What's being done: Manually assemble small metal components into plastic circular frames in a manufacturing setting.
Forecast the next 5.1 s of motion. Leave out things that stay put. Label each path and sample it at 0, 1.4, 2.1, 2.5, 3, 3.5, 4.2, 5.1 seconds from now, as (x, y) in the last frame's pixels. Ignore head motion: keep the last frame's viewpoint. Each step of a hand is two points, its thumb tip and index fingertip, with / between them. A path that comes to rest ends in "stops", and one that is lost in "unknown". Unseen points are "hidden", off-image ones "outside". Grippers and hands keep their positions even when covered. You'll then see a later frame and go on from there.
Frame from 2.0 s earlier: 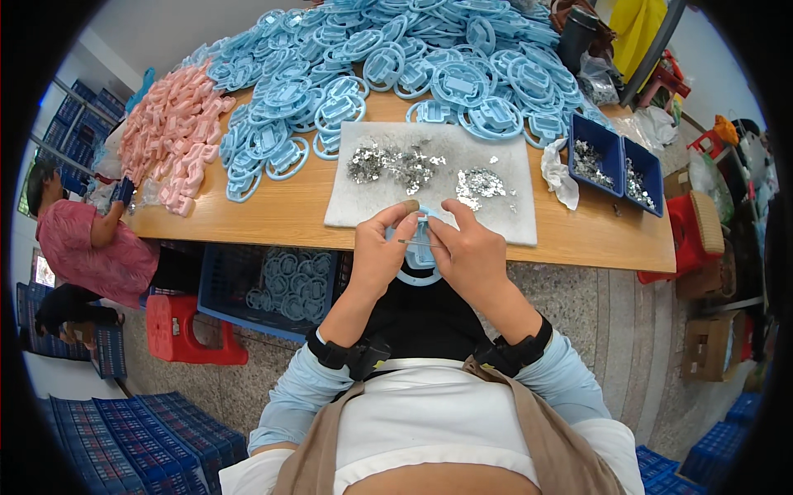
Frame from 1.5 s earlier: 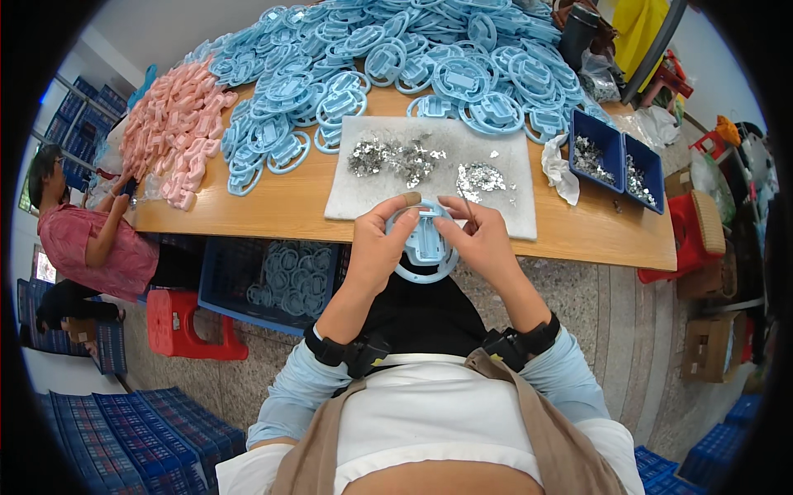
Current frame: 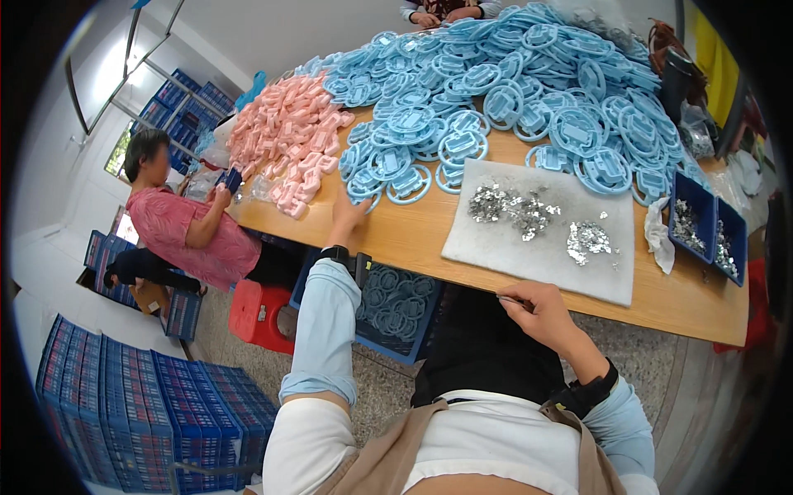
light blue plastic ring frame: (362, 184) (477, 277) (454, 278) (449, 279) (460, 275) (486, 274) (500, 275) (505, 283)
thin metal tool: (512, 299) (541, 179) (504, 187) (463, 216) (531, 251) (515, 251) (510, 272) (502, 279)
left hand: (372, 200)/(352, 182) (455, 260)/(466, 256) (432, 266)/(440, 260) (428, 269)/(437, 262) (445, 263)/(451, 257) (478, 264)/(479, 252) (495, 273)/(496, 255) (500, 259)/(504, 260)
right hand: (505, 303)/(502, 294) (548, 196)/(548, 189) (513, 198)/(512, 191) (488, 220)/(484, 218) (532, 261)/(530, 251) (514, 258)/(511, 248) (517, 275)/(513, 259) (515, 278)/(512, 264)

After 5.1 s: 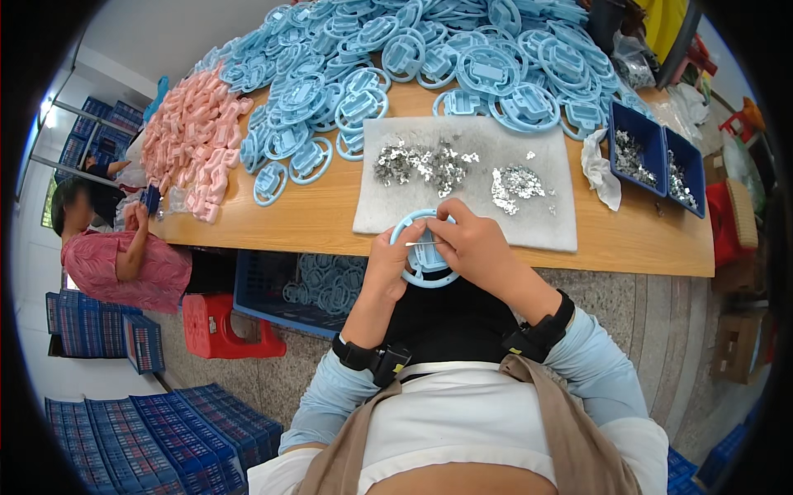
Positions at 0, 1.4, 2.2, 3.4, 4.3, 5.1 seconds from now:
light blue plastic ring frame: (426, 249) (424, 241) (442, 257) (431, 232) (422, 230) (418, 229)
thin metal tool: (424, 244) (427, 225) (496, 188) (424, 201) (428, 219) (419, 214)
left hand: (419, 221)/(425, 220) (417, 228)/(422, 221) (425, 250)/(435, 239) (433, 238)/(424, 213) (409, 222)/(410, 211) (409, 221)/(410, 211)
right hand: (439, 239)/(432, 226) (452, 254)/(435, 224) (488, 200)/(480, 188) (439, 209)/(442, 205) (457, 245)/(434, 218) (444, 239)/(430, 210)

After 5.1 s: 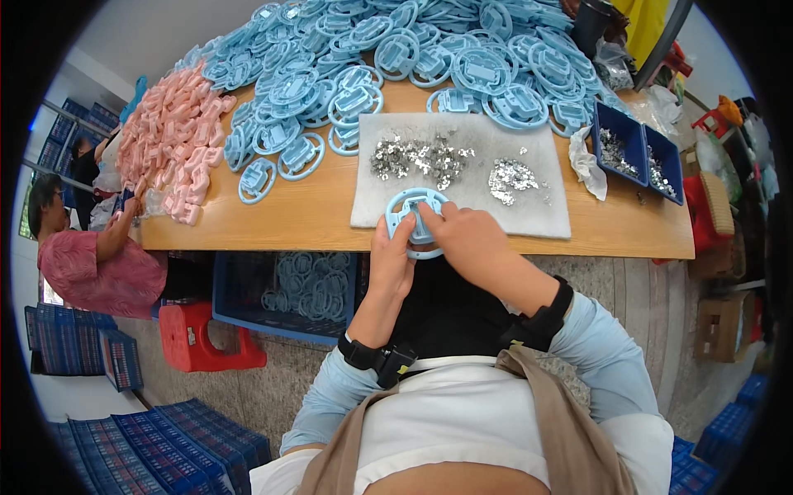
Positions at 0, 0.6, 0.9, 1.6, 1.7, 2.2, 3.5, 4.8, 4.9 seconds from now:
light blue plastic ring frame: (418, 223) (416, 255) (413, 251) (432, 241) (431, 241) (430, 244) (427, 252) (289, 291) (292, 290)
thin metal tool: (419, 208) (449, 238) (439, 186) (427, 182) (430, 186) (434, 194) (433, 222) (420, 218) (428, 220)
left hand: (409, 214)/(408, 205) (404, 232)/(412, 233) (398, 226)/(406, 226) (428, 219)/(429, 208) (430, 220)/(430, 210) (416, 214)/(419, 202) (417, 224)/(420, 214) (280, 271)/(273, 269) (257, 230)/(236, 225)
right hand: (443, 232)/(430, 204) (445, 246)/(431, 229) (455, 190)/(446, 184) (435, 208)/(438, 205) (433, 211)/(436, 209) (436, 221)/(439, 213) (438, 244)/(434, 227) (413, 227)/(406, 207) (423, 228)/(417, 210)

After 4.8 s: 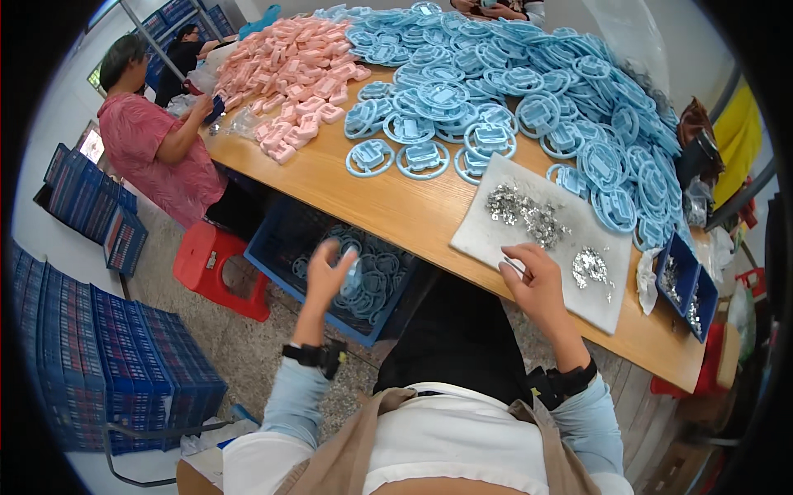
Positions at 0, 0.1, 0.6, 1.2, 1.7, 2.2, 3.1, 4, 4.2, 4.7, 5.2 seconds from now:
light blue plastic ring frame: (369, 157) (369, 157) (373, 154) (479, 264) (460, 238) (473, 249) (472, 250) (472, 250) (475, 255) (480, 267) (510, 310)
thin metal tool: (514, 265) (519, 270) (557, 262) (508, 211) (528, 234) (513, 214) (473, 233) (488, 230) (497, 238) (524, 248) (558, 268)
left hand: (353, 248)/(344, 242) (350, 201)/(329, 185) (375, 162)/(358, 142) (471, 287)/(473, 239) (458, 259)/(448, 214) (469, 271)/(466, 223) (473, 269)/(470, 228) (476, 268)/(471, 225) (479, 273)/(473, 224) (468, 252)/(473, 242) (504, 306)/(514, 296)
right hand: (505, 270)/(507, 251) (512, 274)/(514, 257) (549, 266)/(550, 256) (520, 224)/(521, 217) (535, 241)/(533, 235) (515, 227)/(515, 222) (482, 236)/(482, 233) (485, 239)/(491, 222) (484, 241)/(490, 223) (490, 256)/(498, 237) (553, 275)/(553, 261)

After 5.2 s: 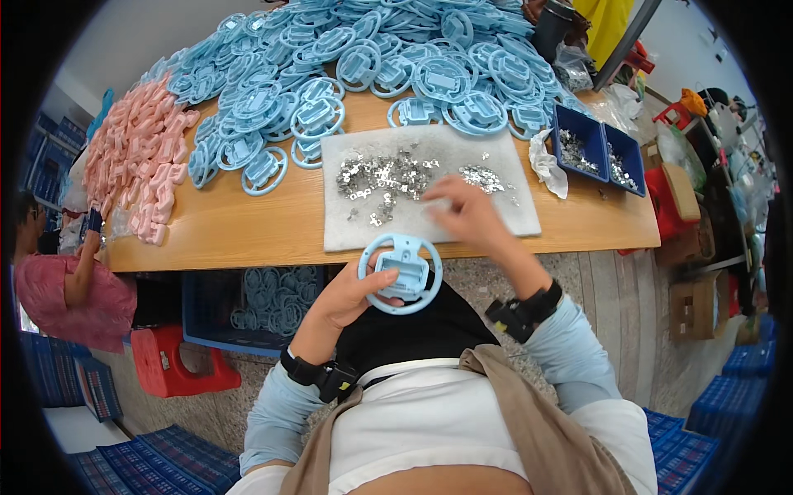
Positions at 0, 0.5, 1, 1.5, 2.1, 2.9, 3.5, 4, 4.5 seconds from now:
light blue plastic ring frame: (400, 273) (393, 242) (380, 243) (374, 253) (380, 246) (374, 253) (371, 255) (367, 253) (363, 256)
thin metal tool: (436, 204) (491, 145) (469, 176) (442, 198) (390, 202) (358, 241) (366, 232) (370, 223) (347, 244)
left hand: (394, 273)/(404, 255) (374, 227)/(387, 223) (355, 226)/(367, 220) (354, 244)/(361, 233) (365, 239)/(368, 226) (367, 249)/(364, 233) (364, 250)/(361, 233) (354, 248)/(353, 229) (354, 250)/(354, 234)
right hand: (435, 214)/(428, 200) (494, 156)/(492, 153) (461, 176)/(464, 172) (443, 199)/(435, 194) (394, 218)/(397, 215) (381, 239)/(379, 233) (377, 238)/(378, 233) (374, 230)/(377, 224) (372, 242)/(365, 234)

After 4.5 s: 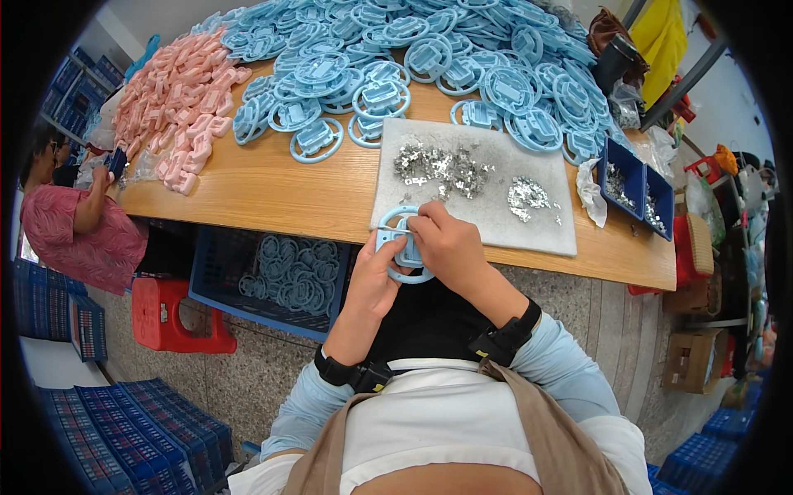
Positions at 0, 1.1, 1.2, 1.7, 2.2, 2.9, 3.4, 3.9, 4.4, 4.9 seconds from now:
light blue plastic ring frame: (408, 244) (396, 233) stops
thin metal tool: (394, 229) (399, 218) (399, 218) (399, 217) (399, 218) (400, 216) (403, 219) (402, 216) (401, 217) (409, 215)
left hand: (400, 237)/(401, 220) (386, 224)/(387, 213) (386, 224)/(387, 213) (387, 224)/(387, 212) (387, 224)/(387, 213) (388, 224)/(388, 214) (390, 225)/(390, 212) (389, 226)/(390, 213) (384, 220)/(389, 212) (374, 213)/(384, 207)
right hand: (419, 232)/(415, 222) (426, 245)/(404, 219) (427, 244)/(404, 219) (426, 246)/(405, 220) (427, 245)/(405, 219) (418, 250)/(408, 220) (429, 252)/(407, 222) (421, 249)/(406, 220) (426, 242)/(407, 218) (426, 239)/(410, 219)

